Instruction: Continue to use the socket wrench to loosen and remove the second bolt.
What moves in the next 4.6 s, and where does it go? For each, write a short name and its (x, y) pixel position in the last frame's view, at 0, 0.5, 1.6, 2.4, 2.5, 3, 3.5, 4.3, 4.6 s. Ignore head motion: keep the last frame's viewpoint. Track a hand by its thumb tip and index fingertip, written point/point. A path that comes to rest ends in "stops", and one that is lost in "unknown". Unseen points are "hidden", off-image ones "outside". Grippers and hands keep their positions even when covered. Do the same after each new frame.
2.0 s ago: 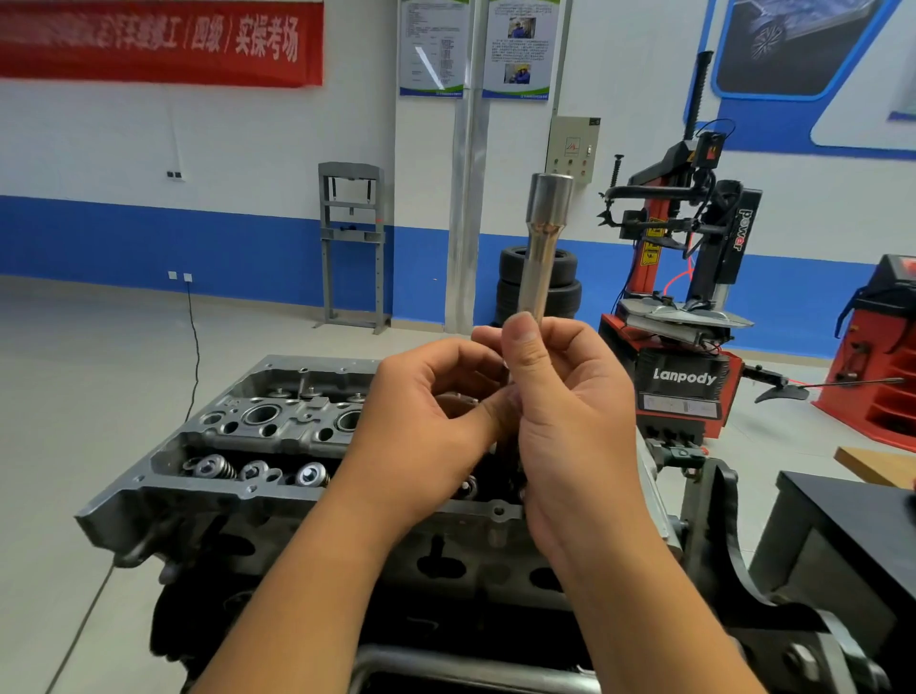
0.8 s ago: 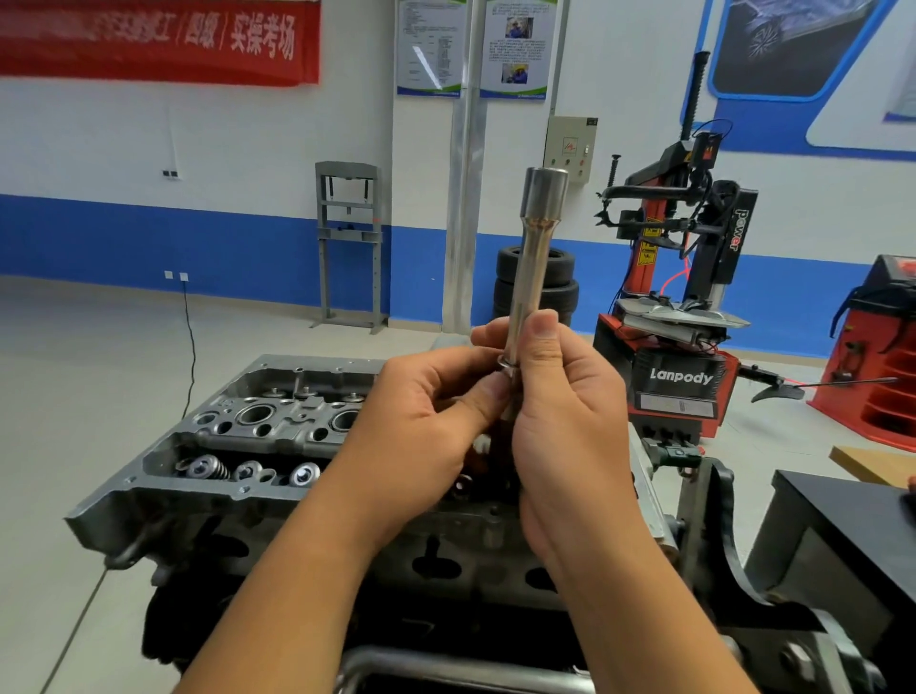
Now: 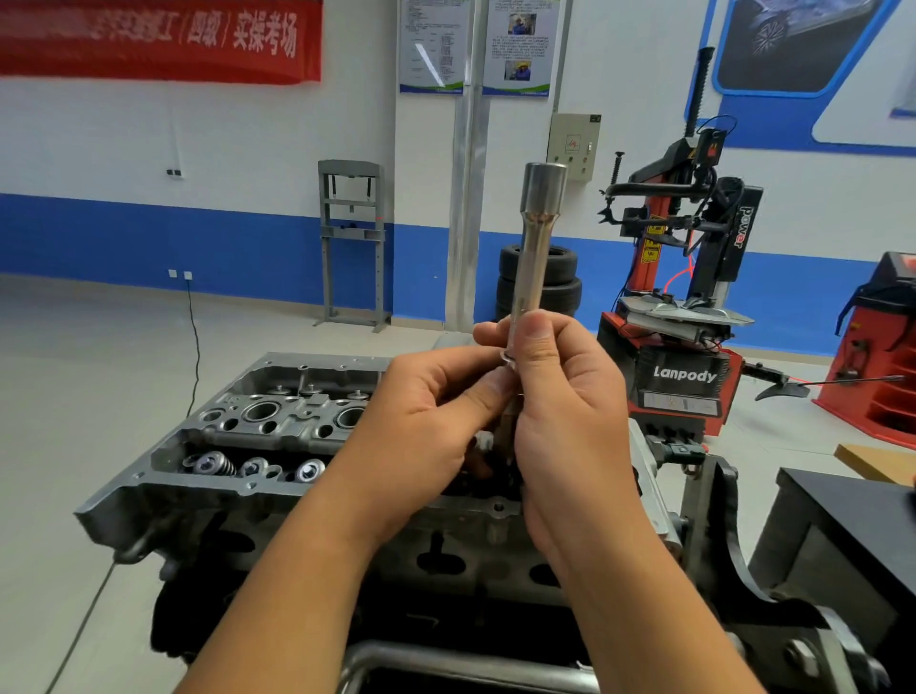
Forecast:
left hand: (508, 369)/(539, 354) (509, 371)/(540, 353) (520, 387)/(522, 359) (509, 382)/(527, 339) (523, 392)/(520, 352) (522, 387)/(515, 359) (515, 387)/(529, 347) (513, 382)/(533, 348) (521, 388)/(526, 365)

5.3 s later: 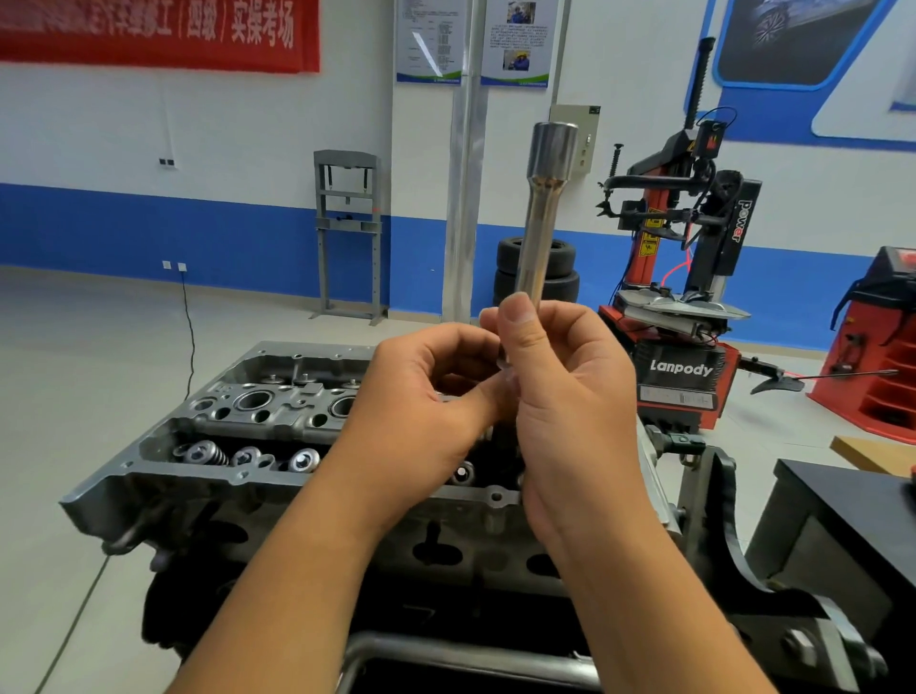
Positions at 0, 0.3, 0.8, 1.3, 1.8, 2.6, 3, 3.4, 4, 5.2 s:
chrome socket extension bar with bit: (531, 279) (524, 277) (531, 278) (525, 279) (497, 284) (523, 282) (512, 277) (521, 281) (536, 279) (534, 279)
left hand: (517, 375)/(522, 350) (513, 369)/(525, 347) (520, 375)/(518, 350) (515, 372)/(526, 347) (511, 370)/(519, 343) (506, 373)/(508, 342) (519, 376)/(520, 343) (520, 411)/(542, 367) (524, 407)/(539, 383) (512, 416)/(535, 411)
right hand: (511, 302)/(500, 318) (515, 295)/(494, 314) (505, 298)/(506, 316) (502, 297)/(492, 319) (477, 318)/(501, 323) (497, 308)/(505, 322) (505, 303)/(492, 317) (520, 299)/(490, 317) (512, 294)/(507, 325) (516, 289)/(487, 318)

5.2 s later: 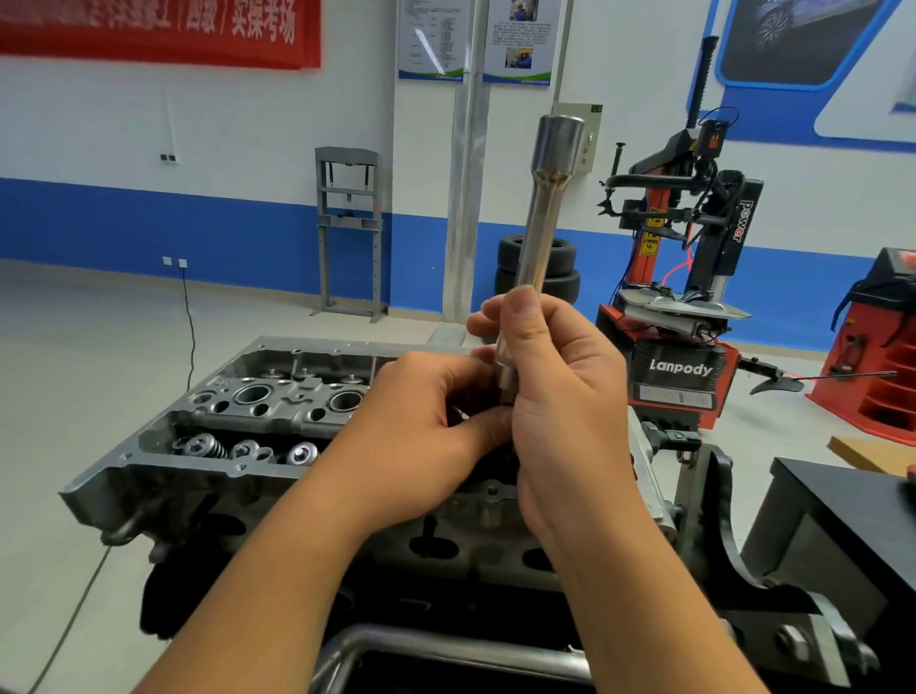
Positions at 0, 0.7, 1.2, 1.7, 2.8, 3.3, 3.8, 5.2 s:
chrome socket extension bar with bit: (531, 275) (520, 276) (524, 273) (529, 272) (507, 277) (520, 276) (527, 273) (527, 270)
left hand: (509, 411)/(532, 406) (510, 405)/(528, 391) (514, 396)/(536, 390) (517, 403)/(537, 391) (503, 416)/(524, 390) (511, 416)/(523, 391) (512, 421)/(521, 409) (521, 400)/(525, 382)
right hand: (513, 283)/(484, 312) (533, 285)/(486, 315) (536, 284)/(484, 314) (523, 283)/(489, 316) (485, 297)/(480, 312) (487, 296)/(490, 305) (506, 282)/(487, 318) (525, 285)/(492, 307)

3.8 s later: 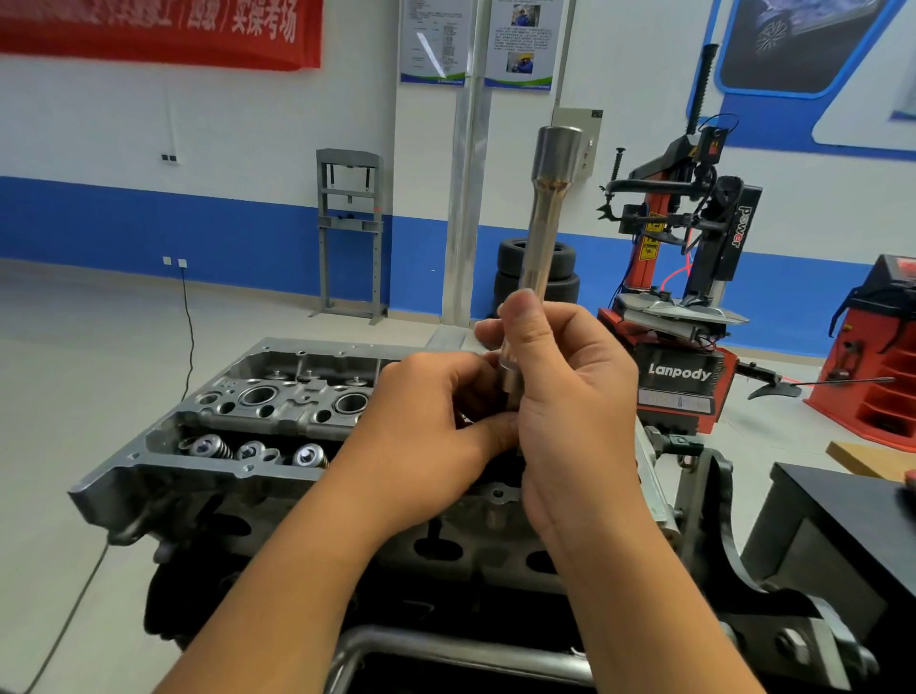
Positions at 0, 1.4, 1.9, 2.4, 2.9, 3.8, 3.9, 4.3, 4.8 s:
left hand: (517, 424)/(526, 413) (526, 403)/(531, 386) (527, 406)/(534, 377) (529, 406)/(532, 386) (526, 410)/(544, 390) (531, 411)/(543, 402) (529, 416)/(535, 404) (519, 414)/(542, 398) (527, 422)/(528, 410)
right hand: (514, 287)/(494, 323) (534, 290)/(499, 312) (532, 285)/(502, 313) (521, 289)/(506, 313) (528, 282)/(494, 315) (523, 287)/(517, 312) (527, 289)/(510, 317) (545, 285)/(497, 319) (549, 283)/(504, 320)

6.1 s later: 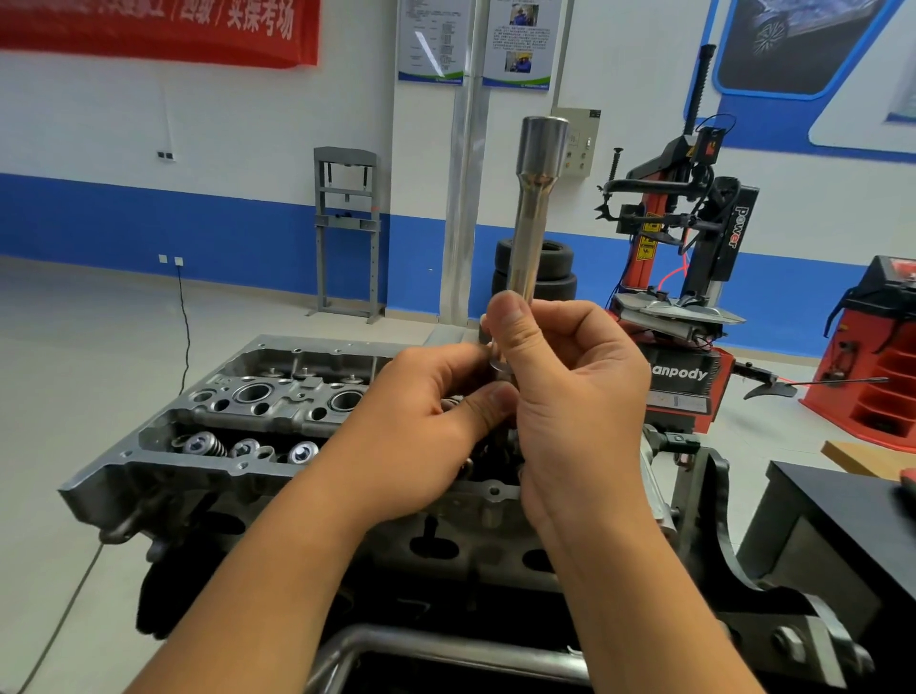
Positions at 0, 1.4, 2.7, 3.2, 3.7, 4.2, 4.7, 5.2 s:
chrome socket extension bar with bit: (521, 279) (518, 280) (531, 274) (532, 273) (534, 269) (541, 277) (526, 281) (517, 281)
left hand: (509, 384)/(537, 358) (502, 356)/(535, 367) (512, 354)/(541, 349) (510, 362)/(523, 341) (530, 362)/(524, 344) (518, 363)/(521, 342) (513, 368)/(526, 340) (505, 365)/(533, 338)
right hand: (501, 302)/(509, 315) (520, 296)/(480, 318) (541, 279)/(486, 318) (528, 290)/(504, 316) (539, 281)/(500, 318) (509, 292)/(500, 315) (480, 310)/(490, 316) (486, 307)/(486, 334)

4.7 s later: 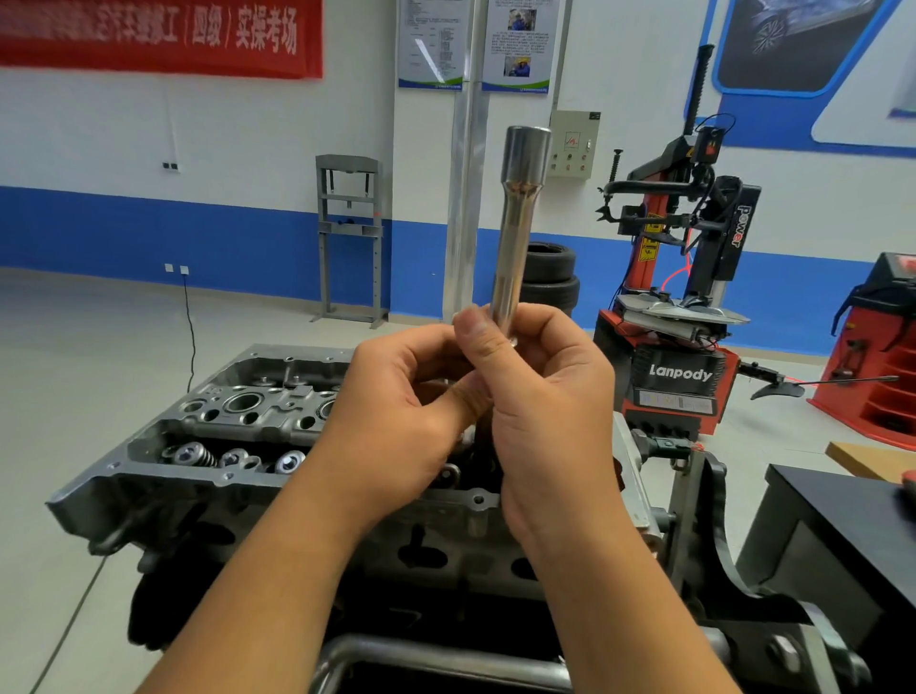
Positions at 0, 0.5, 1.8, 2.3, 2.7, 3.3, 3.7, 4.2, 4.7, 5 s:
chrome socket extension bar with bit: (507, 288) (497, 288) (506, 280) (508, 286) (504, 281) (489, 291) (520, 275) (511, 269) (515, 278) (549, 292)
left hand: (495, 375)/(510, 347) (487, 373)/(516, 344) (495, 367)/(494, 337) (492, 361)/(506, 321) (496, 360)/(511, 330) (494, 362)/(522, 339) (499, 378)/(528, 352) (501, 429)/(509, 389) (484, 461)/(489, 456) (493, 462)/(495, 451)
right hand: (459, 318)/(471, 324) (465, 315)/(467, 342) (487, 297)/(486, 313) (513, 298)/(470, 322) (504, 294)/(473, 326) (511, 291)/(469, 335) (506, 276)/(487, 308) (496, 283)/(474, 299) (517, 266)/(476, 271) (528, 252)/(521, 282)

